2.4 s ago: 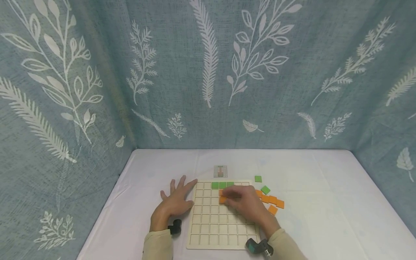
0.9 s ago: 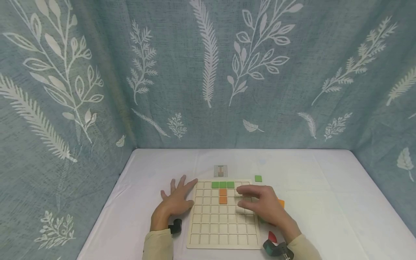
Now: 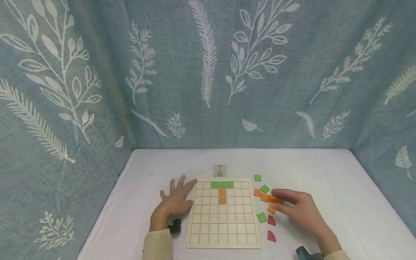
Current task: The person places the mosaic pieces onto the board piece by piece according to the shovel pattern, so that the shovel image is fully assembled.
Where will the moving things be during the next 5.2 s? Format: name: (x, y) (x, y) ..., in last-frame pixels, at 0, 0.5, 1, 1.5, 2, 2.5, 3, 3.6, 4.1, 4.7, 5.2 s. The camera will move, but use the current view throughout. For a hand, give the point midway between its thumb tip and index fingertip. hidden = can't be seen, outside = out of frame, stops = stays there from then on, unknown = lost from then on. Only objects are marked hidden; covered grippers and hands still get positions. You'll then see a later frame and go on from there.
orange square tile: (280, 201) (280, 201) (280, 201) (279, 202) (279, 202) (280, 202) (273, 199) (247, 200) (232, 201) (224, 206) (223, 207)
right hand: (261, 197) (270, 196) (270, 197) (270, 198) (270, 197) (271, 197) (263, 194) (239, 196) (225, 197) (216, 202) (215, 204)

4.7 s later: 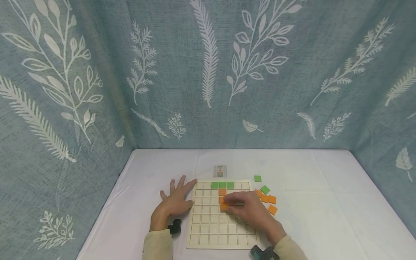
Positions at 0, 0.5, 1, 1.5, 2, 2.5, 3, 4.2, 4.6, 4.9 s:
right hand: (216, 203) (215, 204) (213, 205) (214, 205) (228, 203) (251, 200) (264, 192) stops

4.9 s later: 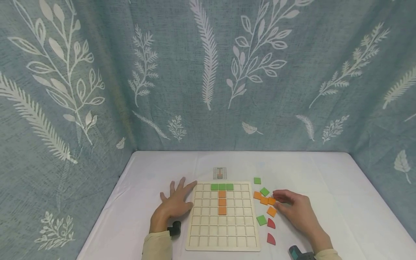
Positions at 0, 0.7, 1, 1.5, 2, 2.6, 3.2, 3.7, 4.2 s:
orange square tile: (271, 201) (266, 204) (258, 205) (239, 210) (226, 216) (222, 219) stops
right hand: (263, 197) (258, 199) (250, 201) (232, 205) (219, 211) (215, 215) (214, 215) (233, 208) (263, 207)

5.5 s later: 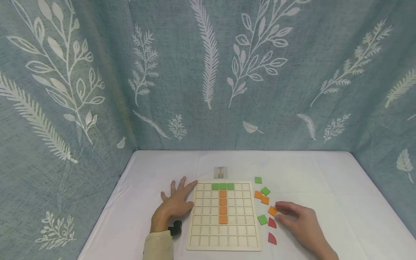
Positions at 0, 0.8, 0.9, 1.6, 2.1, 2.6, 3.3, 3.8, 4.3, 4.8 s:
orange square tile: (273, 211) (272, 211) (273, 211) (275, 210) (270, 210) (261, 210) (245, 213) (236, 217) (234, 218) (232, 219)
right hand: (265, 207) (264, 207) (264, 207) (266, 206) (262, 206) (254, 207) (238, 208) (229, 213) (225, 215) (224, 216)

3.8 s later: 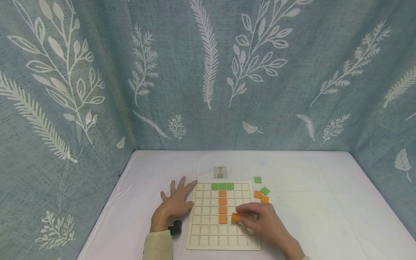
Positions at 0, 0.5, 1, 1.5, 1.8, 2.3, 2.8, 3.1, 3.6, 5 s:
right hand: (229, 213) (225, 214) (224, 215) (224, 214) (231, 208) (252, 193) (264, 191) (260, 193) (257, 196) (256, 196)

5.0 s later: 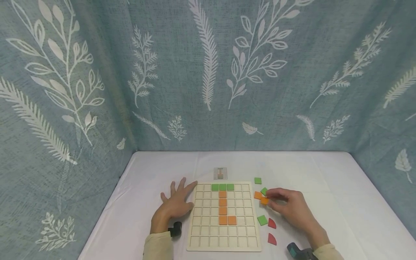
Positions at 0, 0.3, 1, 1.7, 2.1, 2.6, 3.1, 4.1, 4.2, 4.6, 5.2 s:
orange square tile: (265, 201) (257, 203) (231, 211) (219, 218) (215, 219) stops
right hand: (257, 197) (250, 200) (226, 207) (211, 213) (207, 215) (205, 216) (205, 215) (242, 197) (246, 194) (256, 189) (254, 186)

